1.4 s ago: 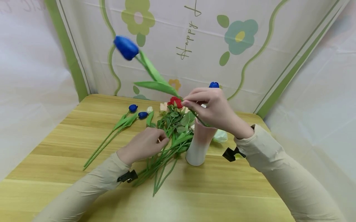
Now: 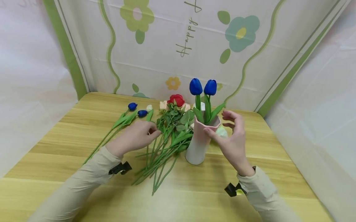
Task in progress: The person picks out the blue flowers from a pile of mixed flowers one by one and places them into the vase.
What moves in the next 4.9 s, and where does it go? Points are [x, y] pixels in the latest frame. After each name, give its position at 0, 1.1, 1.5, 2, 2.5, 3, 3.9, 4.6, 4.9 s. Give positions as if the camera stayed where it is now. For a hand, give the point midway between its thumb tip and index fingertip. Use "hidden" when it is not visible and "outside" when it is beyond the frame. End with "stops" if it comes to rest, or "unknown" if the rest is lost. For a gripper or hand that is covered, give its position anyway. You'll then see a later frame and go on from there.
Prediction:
blue tulip: [116, 131] [116, 131] [121, 124] [124, 118] [128, 112] [137, 107] [151, 102] [166, 116] [164, 116]
right hand: [216, 122] [204, 128] [202, 128] [202, 128] [205, 127] [222, 124] [193, 144] [177, 142] [177, 138]

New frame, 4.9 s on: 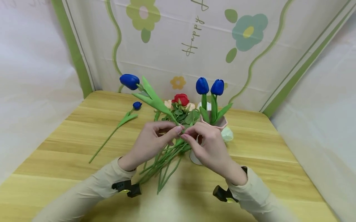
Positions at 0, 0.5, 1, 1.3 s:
blue tulip: [170, 115] [154, 95] [151, 94] [170, 85]
left hand: [182, 132] [185, 136] [185, 139] [184, 140]
right hand: [183, 138] [183, 116] [182, 110] [196, 108]

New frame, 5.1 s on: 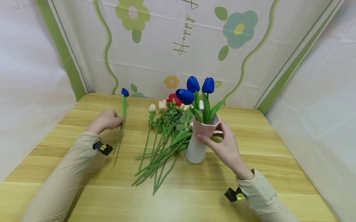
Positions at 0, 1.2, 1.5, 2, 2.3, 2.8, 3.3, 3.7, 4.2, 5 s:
blue tulip: [122, 120] [141, 107] [145, 108] [156, 115] [161, 121] [163, 121] [165, 115] [144, 104] [128, 103] [153, 87]
left hand: [119, 124] [141, 110] [147, 114] [159, 125] [164, 130] [167, 134] [165, 131] [161, 126] [161, 128] [163, 132]
right hand: [205, 129] [216, 134] [204, 138] [174, 142] [167, 145] [166, 150] [172, 143] [173, 129] [169, 120] [184, 109]

